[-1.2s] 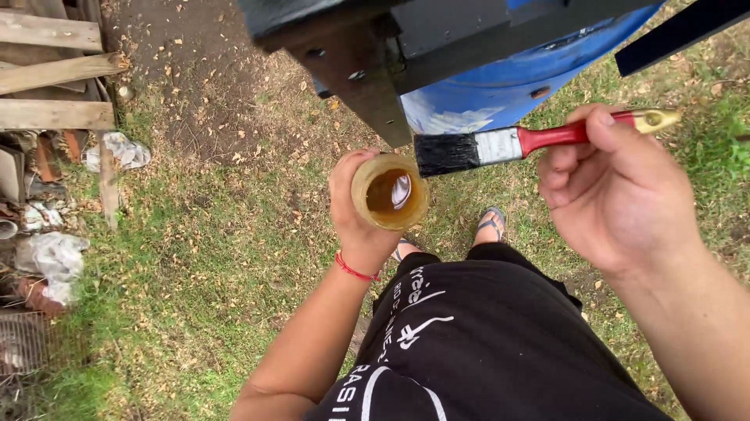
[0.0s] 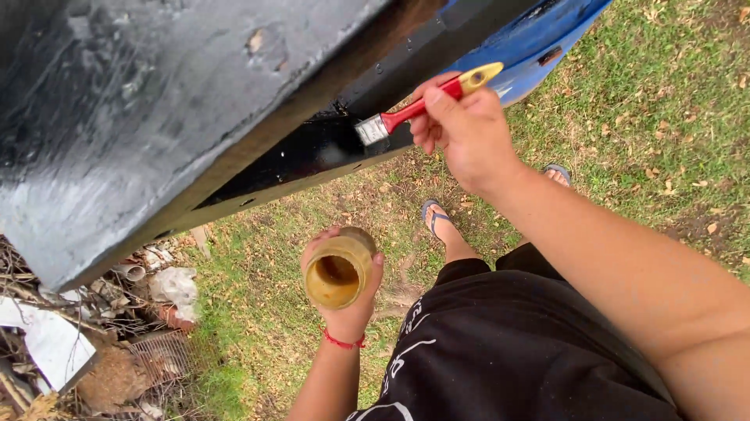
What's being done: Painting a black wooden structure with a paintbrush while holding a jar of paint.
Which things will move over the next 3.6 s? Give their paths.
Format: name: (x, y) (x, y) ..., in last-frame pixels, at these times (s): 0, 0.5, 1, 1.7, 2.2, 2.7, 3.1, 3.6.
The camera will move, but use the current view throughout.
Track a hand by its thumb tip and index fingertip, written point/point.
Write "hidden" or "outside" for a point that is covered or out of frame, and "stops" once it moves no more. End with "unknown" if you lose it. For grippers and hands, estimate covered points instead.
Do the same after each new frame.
red-handled paintbrush: (416, 109) (435, 110) (430, 123) (438, 117) (440, 144) (436, 130) (419, 119) (437, 122)
yellowish paint jar: (340, 268) (330, 274) (326, 276) (330, 268) (337, 263) (333, 268) (336, 266) (331, 272)
left hand: (381, 258)/(325, 237) (370, 266)/(319, 243) (366, 266)/(315, 244) (371, 261)/(319, 238) (376, 255)/(328, 232) (373, 258)/(325, 238) (376, 255)/(329, 235) (372, 262)/(327, 241)
right hand: (429, 95)/(417, 102) (436, 101)/(445, 116) (422, 122)/(415, 119) (435, 112)/(433, 122) (448, 138)/(439, 134) (436, 127)/(428, 126) (448, 98)/(434, 104) (440, 114)/(435, 124)

